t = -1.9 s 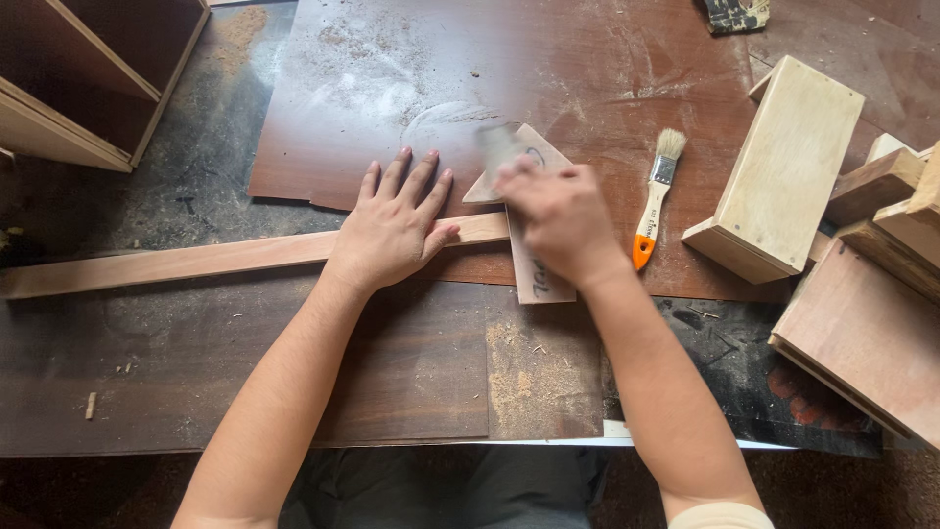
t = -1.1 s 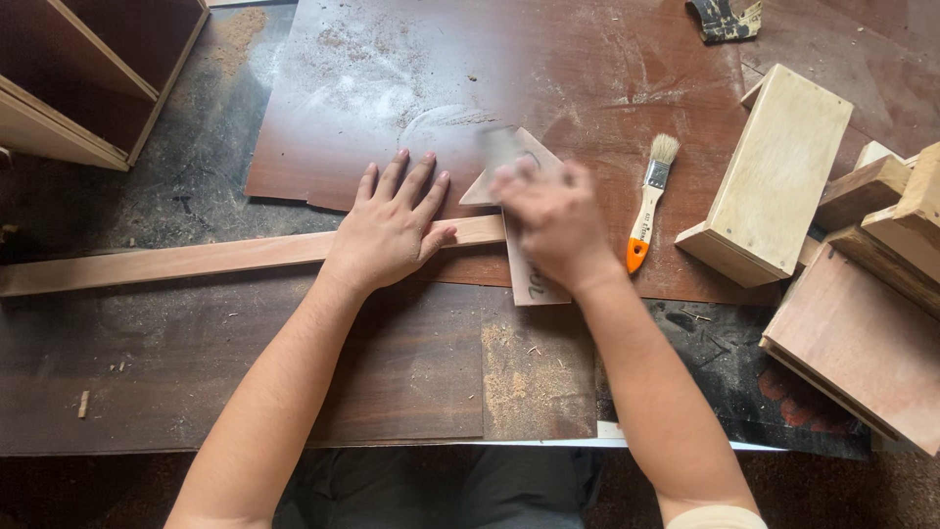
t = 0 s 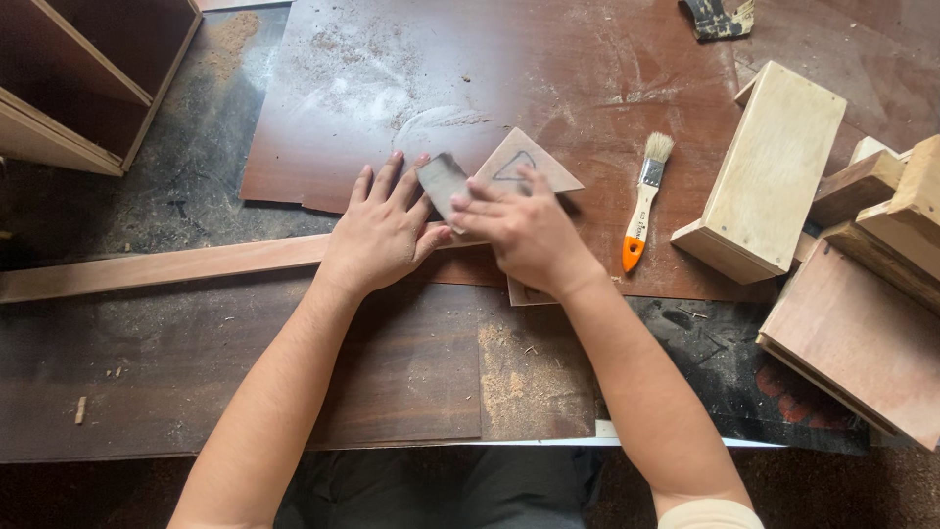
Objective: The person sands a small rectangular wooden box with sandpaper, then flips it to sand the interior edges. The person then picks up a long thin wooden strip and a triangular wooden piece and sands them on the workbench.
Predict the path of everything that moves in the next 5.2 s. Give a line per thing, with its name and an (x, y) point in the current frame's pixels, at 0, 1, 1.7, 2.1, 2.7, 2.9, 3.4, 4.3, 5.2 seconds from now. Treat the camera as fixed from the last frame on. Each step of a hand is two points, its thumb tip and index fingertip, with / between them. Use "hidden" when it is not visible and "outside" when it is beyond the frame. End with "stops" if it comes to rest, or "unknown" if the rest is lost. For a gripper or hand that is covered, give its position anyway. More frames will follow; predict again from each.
small gray sandpaper piece: (448, 187) (452, 190) (537, 144) (482, 164) (536, 143) (461, 177) (456, 183) (503, 153) (541, 144)
right hand: (498, 223)/(460, 216) (496, 221)/(462, 224) (548, 186)/(516, 175) (506, 203)/(481, 206) (533, 182)/(512, 174) (489, 220)/(464, 215) (502, 219)/(465, 214) (521, 200)/(487, 190) (533, 190)/(509, 178)

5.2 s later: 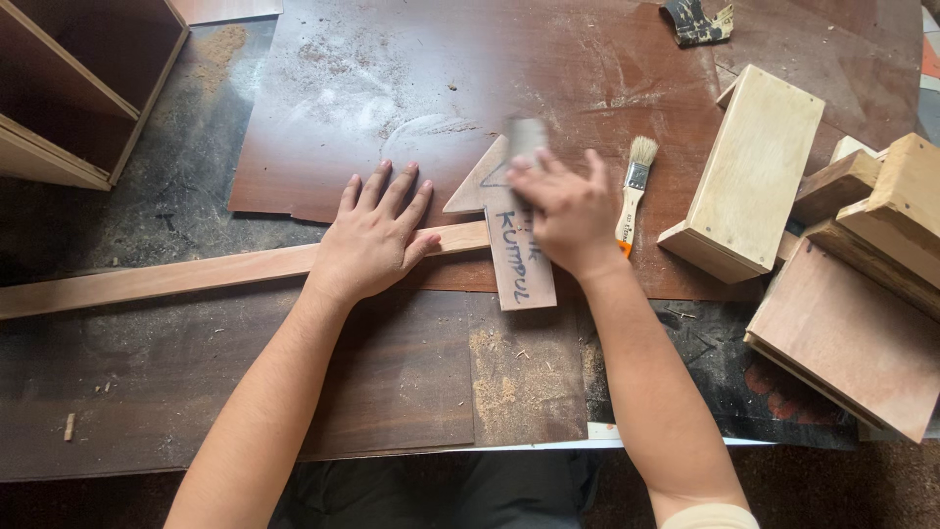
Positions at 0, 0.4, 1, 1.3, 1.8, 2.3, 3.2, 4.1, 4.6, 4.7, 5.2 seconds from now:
small gray sandpaper piece: (527, 148) (520, 148) (478, 162) (525, 144) (536, 142) (539, 141) (533, 138) (519, 140) (512, 141) (529, 140) (524, 144)
right hand: (521, 194)/(497, 183) (529, 187)/(501, 178) (499, 216)/(465, 201) (529, 189)/(502, 174) (536, 182)/(511, 168) (531, 179)/(515, 167) (532, 181)/(507, 167) (525, 185)/(501, 174) (526, 184)/(497, 174) (523, 186)/(503, 172) (521, 191)/(497, 173)

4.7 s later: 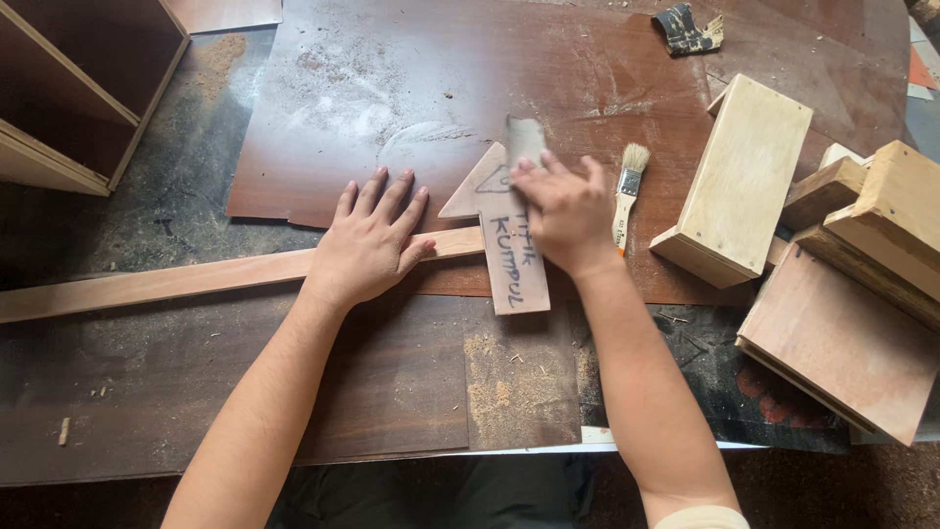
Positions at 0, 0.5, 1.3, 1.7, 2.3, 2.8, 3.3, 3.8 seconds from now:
small gray sandpaper piece: (526, 148) (521, 152) (517, 169) (511, 168) (465, 208) (485, 165) (503, 156) (558, 144)
right hand: (520, 193)/(501, 179) (518, 198)/(495, 180) (489, 209)/(480, 199) (486, 206)/(498, 166) (463, 234)/(470, 233) (468, 195)/(476, 198) (497, 189)/(496, 189) (556, 163)/(552, 153)

